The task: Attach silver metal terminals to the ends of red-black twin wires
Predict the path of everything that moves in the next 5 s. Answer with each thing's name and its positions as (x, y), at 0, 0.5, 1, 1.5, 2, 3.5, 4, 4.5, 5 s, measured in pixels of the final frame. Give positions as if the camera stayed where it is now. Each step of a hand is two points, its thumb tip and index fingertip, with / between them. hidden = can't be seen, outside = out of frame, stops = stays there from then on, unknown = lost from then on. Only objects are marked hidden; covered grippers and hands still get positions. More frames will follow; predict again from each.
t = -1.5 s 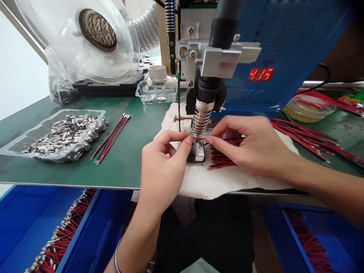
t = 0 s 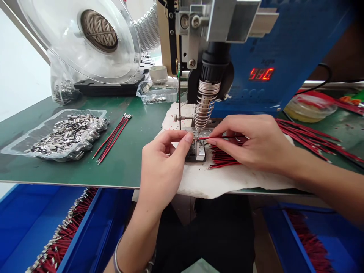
red-black twin wire: (230, 137) (232, 139) (233, 139) (232, 138) (232, 138) (233, 137) (241, 152) (172, 179) (118, 152)
silver metal terminal: (195, 139) (196, 140) (197, 139) (196, 139) (197, 139) (198, 139) (204, 148) (160, 120) (132, 112)
left hand: (194, 134)/(191, 141) (194, 137)/(192, 142) (194, 138)/(191, 143) (189, 131)/(187, 146) (186, 133)/(188, 148) (183, 131)/(186, 147) (236, 164)/(248, 168) (176, 153)/(179, 168) (129, 136)/(120, 150)
right hand: (210, 140)/(212, 144) (213, 141)/(209, 148) (214, 140)/(209, 149) (214, 140)/(209, 147) (215, 139)/(209, 143) (217, 138)/(211, 146) (225, 149)/(228, 157) (227, 136)/(227, 143) (230, 156)/(239, 159)

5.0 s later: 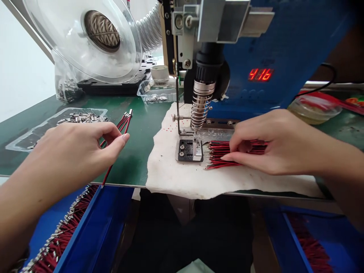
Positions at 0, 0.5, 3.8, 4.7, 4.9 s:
red-black twin wire: (117, 150) (120, 148) (115, 139) stops
silver metal terminal: (131, 111) (137, 118) (131, 116) stops
silver metal terminal: hidden hidden (113, 126) (184, 133) (184, 141)
left hand: (128, 135)/(118, 149) (131, 140)/(118, 149) (104, 125)/(97, 123) (188, 133)/(181, 132) (188, 137)/(181, 137)
right hand: (227, 157)/(236, 160) (234, 162)/(235, 167) (215, 140)/(209, 146) stops

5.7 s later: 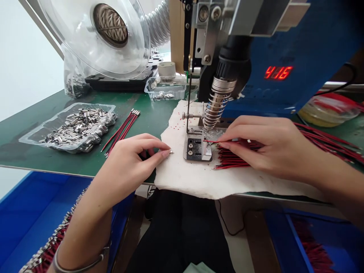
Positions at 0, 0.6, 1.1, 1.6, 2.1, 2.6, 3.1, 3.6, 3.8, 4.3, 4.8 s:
silver metal terminal: (171, 152) (173, 145) (201, 131) (202, 135) stops
left hand: (170, 152)/(170, 156) (173, 145)/(170, 149) (202, 131)/(199, 134) (202, 135)/(201, 139) stops
right hand: (226, 142)/(221, 148) (225, 140)/(220, 145) (219, 139)/(221, 144) stops

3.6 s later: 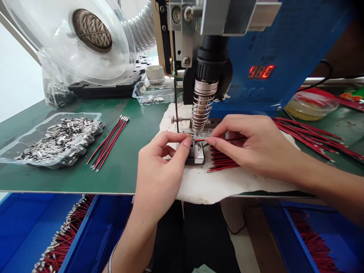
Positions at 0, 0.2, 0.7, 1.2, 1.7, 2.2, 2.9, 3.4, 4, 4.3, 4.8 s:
left hand: (191, 139)/(191, 144) (191, 140)/(191, 144) (191, 139)/(191, 144) (191, 139)/(190, 144) (192, 140)/(192, 144) (191, 139)/(190, 143) (193, 138)/(190, 146) (190, 138)/(190, 146) (181, 132)/(185, 151) (181, 133)/(186, 152) (182, 133)/(186, 154)

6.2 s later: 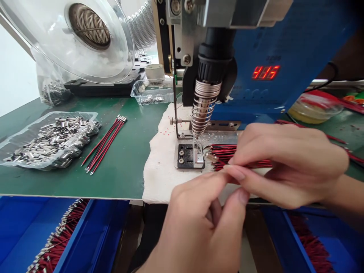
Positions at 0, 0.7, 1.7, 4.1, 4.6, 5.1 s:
red-black twin wire: (243, 170) (160, 175) (111, 154) (108, 147) stops
red-black twin wire: hidden hidden hidden (232, 145) (227, 133) (229, 142)
silver metal terminal: (211, 158) (141, 120) (129, 126) (126, 120) stops
silver metal terminal: hidden hidden hidden hidden (124, 132) (184, 132)
left hand: (238, 185)/(242, 208) (167, 160)/(164, 184) (124, 142)/(110, 151) unknown
right hand: (226, 166)/(237, 179) (233, 153)/(229, 156) (230, 169)/(231, 178) (214, 145)/(210, 148) (206, 143)/(211, 146) (205, 145)/(211, 150)

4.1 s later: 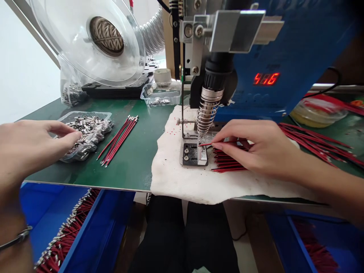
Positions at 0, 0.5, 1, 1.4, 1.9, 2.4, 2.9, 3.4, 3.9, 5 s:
red-black twin wire: (233, 144) (229, 133) (231, 141) stops
silver metal terminal: hidden (139, 129) (189, 131) (195, 137) (197, 139) stops
right hand: (217, 143)/(213, 147) (209, 142)/(214, 145) (208, 143)/(214, 148) (212, 141)/(217, 148) (212, 143)/(216, 150) stops

